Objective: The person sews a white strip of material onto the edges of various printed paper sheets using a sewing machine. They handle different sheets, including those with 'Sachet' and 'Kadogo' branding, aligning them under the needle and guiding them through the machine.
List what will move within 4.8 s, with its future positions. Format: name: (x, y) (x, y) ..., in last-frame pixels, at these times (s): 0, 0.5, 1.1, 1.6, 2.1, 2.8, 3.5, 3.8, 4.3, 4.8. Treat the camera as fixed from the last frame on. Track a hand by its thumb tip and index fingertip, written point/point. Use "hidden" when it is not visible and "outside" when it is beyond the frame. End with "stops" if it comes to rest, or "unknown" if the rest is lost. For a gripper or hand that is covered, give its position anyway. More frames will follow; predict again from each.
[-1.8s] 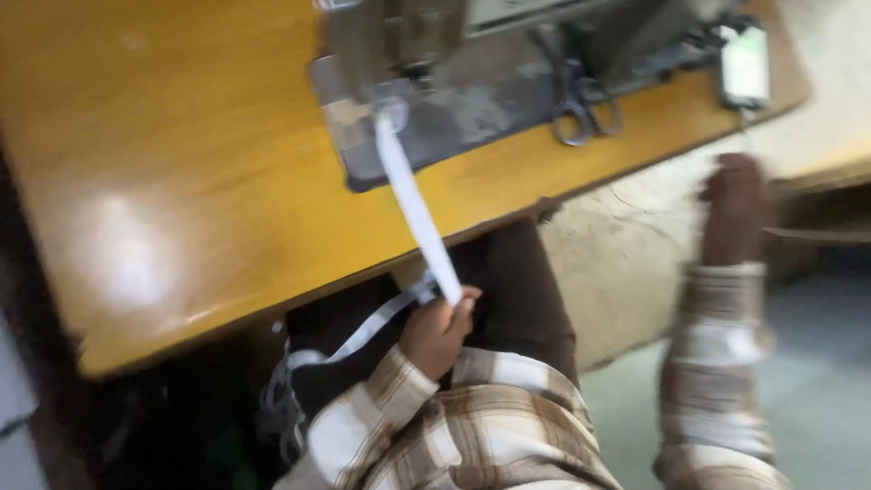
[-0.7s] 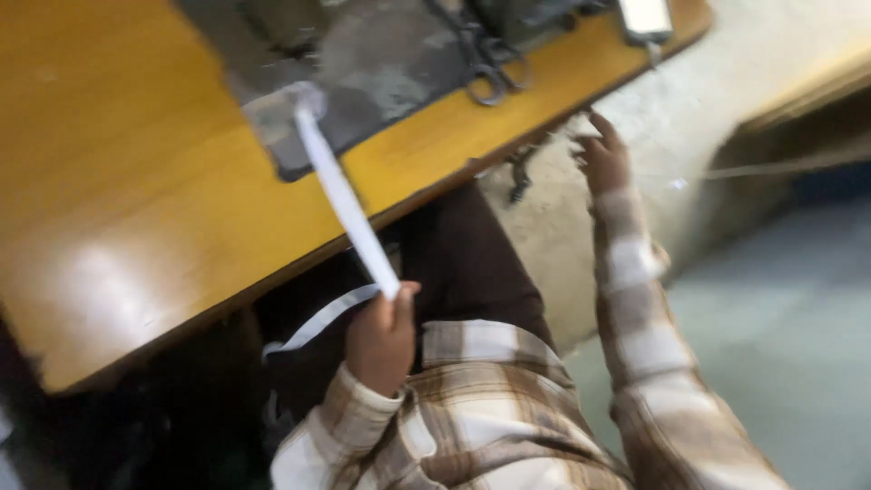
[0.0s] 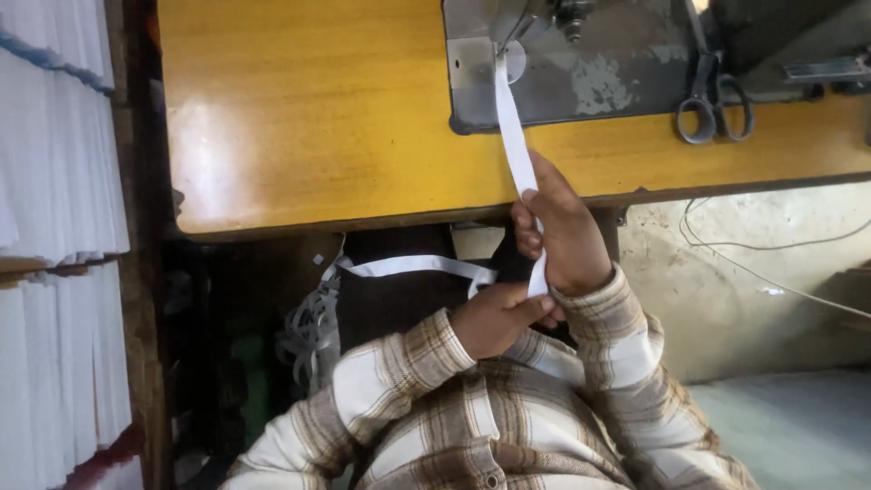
white fabric strip: (520, 163) (522, 162) (510, 145) (510, 144) (510, 152) (510, 151) (510, 131) (511, 130) (513, 161) (514, 170)
left hand: (554, 302)/(562, 316) (544, 309)/(548, 313) (479, 124)/(515, 88) (507, 116)/(507, 100) (521, 167)/(510, 138) (519, 171)/(510, 138) (520, 149)/(510, 114) (521, 140)/(509, 109) (518, 136)/(511, 122) (520, 146)/(512, 119)
right hand: (525, 194)/(521, 148) (528, 193)/(528, 147) (523, 203)/(522, 164) (523, 205)/(519, 167) (521, 219)/(520, 185) (525, 224)/(518, 186) (520, 202)/(516, 162) (518, 202)/(516, 161) (517, 216)/(520, 179) (523, 229)/(520, 194)

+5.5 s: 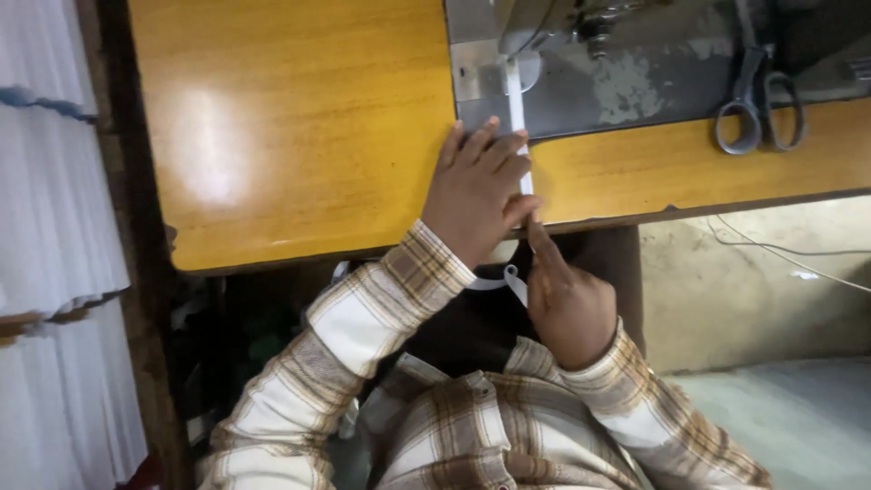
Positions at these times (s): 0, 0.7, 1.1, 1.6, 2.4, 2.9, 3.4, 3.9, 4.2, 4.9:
white fabric strip: (525, 181) (525, 157) (532, 195) (533, 193) (526, 150) (518, 108) (517, 86) (529, 128) (539, 166) (532, 162)
metal scissors: (755, 79) (755, 79) (755, 79) (755, 79) (755, 79) (755, 79) (755, 79) (755, 79) (760, 73) (759, 119)
left hand: (547, 199)/(529, 160) (534, 167)/(525, 134) (537, 180)/(527, 149) (549, 213)/(533, 180) (532, 162)/(527, 129) (516, 172)/(528, 152) (511, 144)/(527, 121) (472, 46)/(480, 14) outside (388, 123)/(385, 147)
right hand: (541, 264)/(530, 217) (532, 235)/(532, 195) (538, 263)/(538, 226) (545, 275)/(535, 230) (538, 227)/(533, 182) (535, 208)/(527, 165) (529, 171)/(528, 136) (537, 174)/(531, 132) (709, 123)/(745, 84) (741, 179)/(721, 199)

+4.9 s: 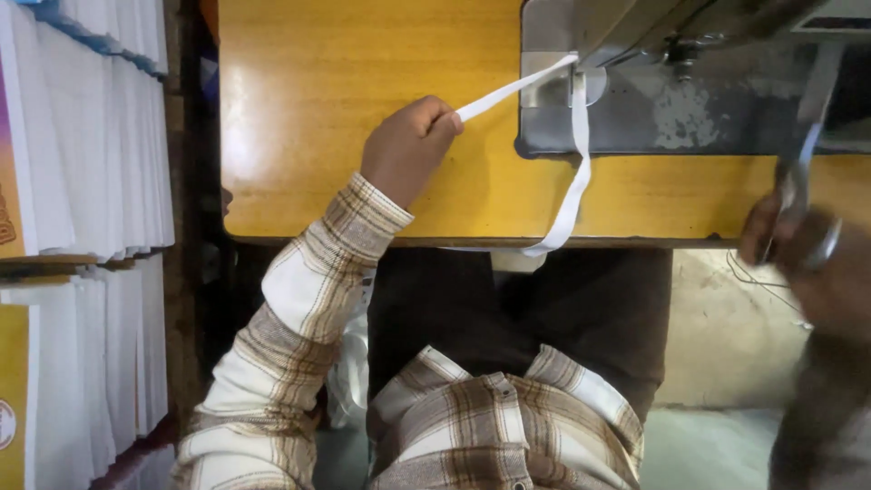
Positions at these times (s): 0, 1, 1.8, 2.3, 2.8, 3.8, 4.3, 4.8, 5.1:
white fabric strip: (582, 174) (582, 159) (576, 172) (576, 172) (576, 172) (594, 213) (578, 214) (577, 201) (578, 209)
metal scissors: (803, 161) (491, 189) (494, 193) (783, 212) (838, 119) (807, 136) stops
left hand: (456, 118)/(449, 141) (442, 118)/(452, 140) (438, 111)/(435, 133) (652, 270)/(645, 266) (514, 300)/(498, 287) (591, 381)/(565, 371) (358, 383)/(352, 354) (603, 184)/(603, 131) (591, 189)/(587, 143)
right hand: (783, 215)/(759, 232) (493, 260)/(515, 277) (494, 269)/(516, 270) (748, 281)/(752, 276) (806, 166)/(830, 139) (594, 246)/(586, 203) (588, 261)/(596, 220) (583, 258)/(582, 222) (585, 260)/(586, 224)

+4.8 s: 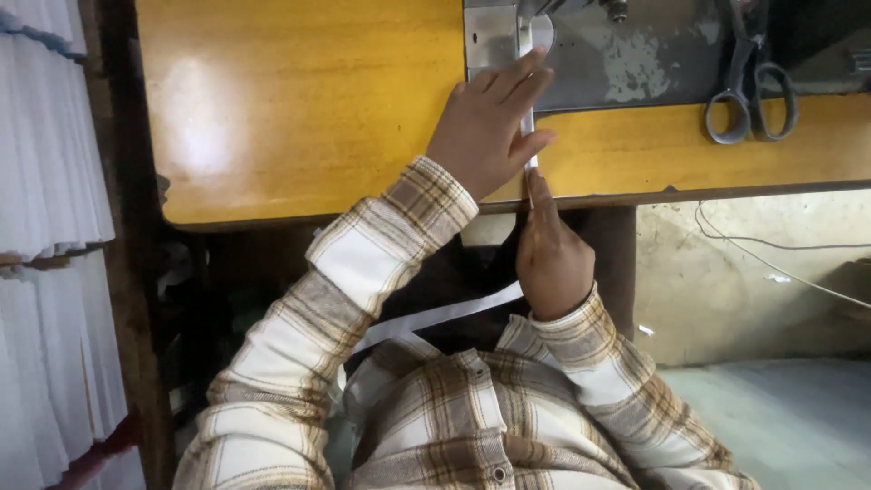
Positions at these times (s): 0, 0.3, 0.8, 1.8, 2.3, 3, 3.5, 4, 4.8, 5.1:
white fabric strip: (529, 157) (531, 166) (532, 161) (532, 156) (530, 146) (530, 121) (529, 125) (538, 145) (539, 150) (534, 132)
red tomato Sachet sheet: hidden hidden hidden hidden hidden hidden hidden outside (443, 163) (441, 146)
left hand: (552, 135)/(548, 79) (542, 142)/(534, 94) (537, 143)/(527, 107) (545, 174)/(531, 135) (539, 160)/(532, 119) outside unknown
right hand: (537, 213)/(534, 176) (539, 216)/(537, 178) (537, 216)/(535, 179) (537, 234)/(539, 190) (535, 220)/(536, 181) (529, 230)/(537, 188) (532, 226)/(535, 182) (536, 239)/(543, 196) (558, 221)/(549, 181) (546, 225)/(546, 185)

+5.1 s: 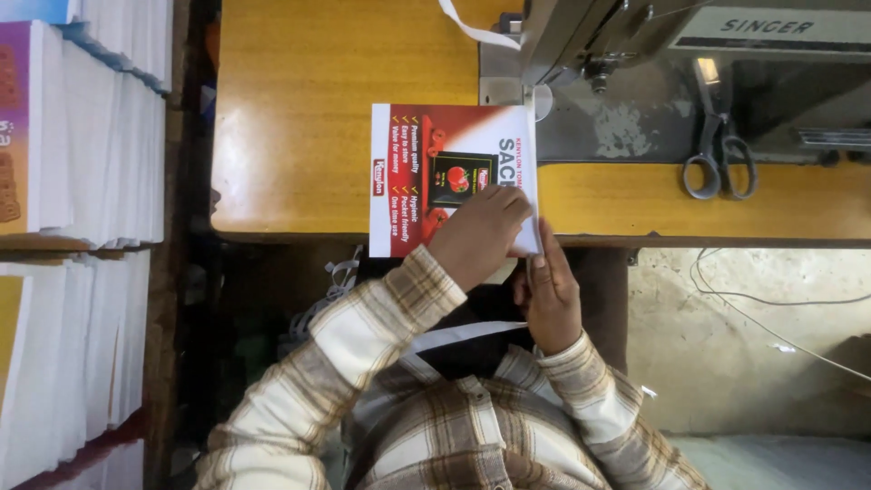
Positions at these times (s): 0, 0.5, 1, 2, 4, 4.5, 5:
white fabric strip: (532, 177) (532, 204) (531, 190) (527, 178) (523, 184) (525, 179) (523, 191)
red tomato Sachet sheet: (452, 180) (450, 182) (449, 172) (448, 104) (445, 70) stops
left hand: (524, 228)/(522, 225) (530, 209)/(540, 175) (548, 219)/(533, 179) (511, 180)/(526, 174) (463, 215)/(472, 187) unknown
right hand: (539, 255)/(540, 221) (529, 271)/(535, 230) (528, 276)/(527, 234) (534, 206)/(530, 176) (528, 269)/(530, 234) stops

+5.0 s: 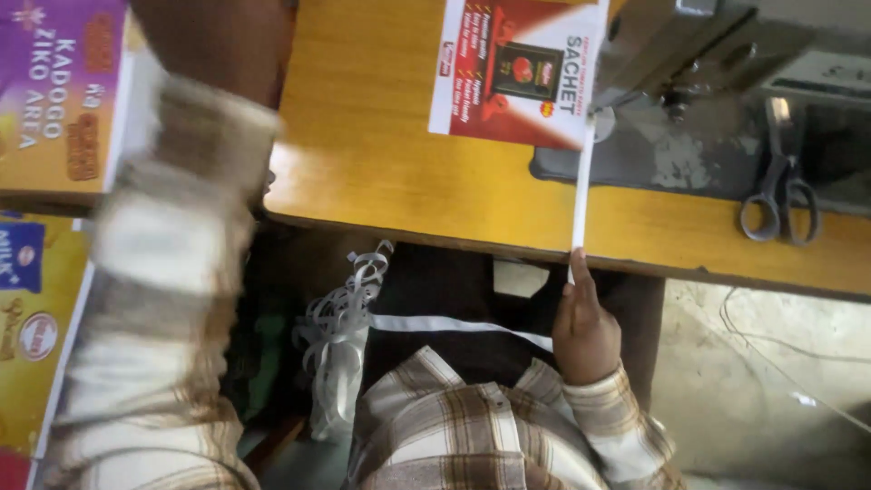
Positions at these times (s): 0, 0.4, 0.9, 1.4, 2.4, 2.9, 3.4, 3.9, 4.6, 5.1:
white fabric strip: (580, 211) (584, 228) (591, 239) (587, 234) (587, 203) (584, 213) (579, 231) (583, 219) (586, 194) (587, 170)
yellow and blue Zesta sheet: hidden (494, 222) (502, 235) (500, 235) (502, 210) (501, 190) (501, 188) (504, 184) (508, 141) (512, 103)
right hand: (570, 293)/(575, 252) (584, 286)/(592, 249) (593, 293)/(592, 258) (577, 298)/(585, 259) (576, 273)/(579, 237) (582, 267)/(588, 232) (575, 299)/(581, 263) (570, 295)/(573, 252) (582, 261)/(582, 221) (586, 221)/(581, 188)

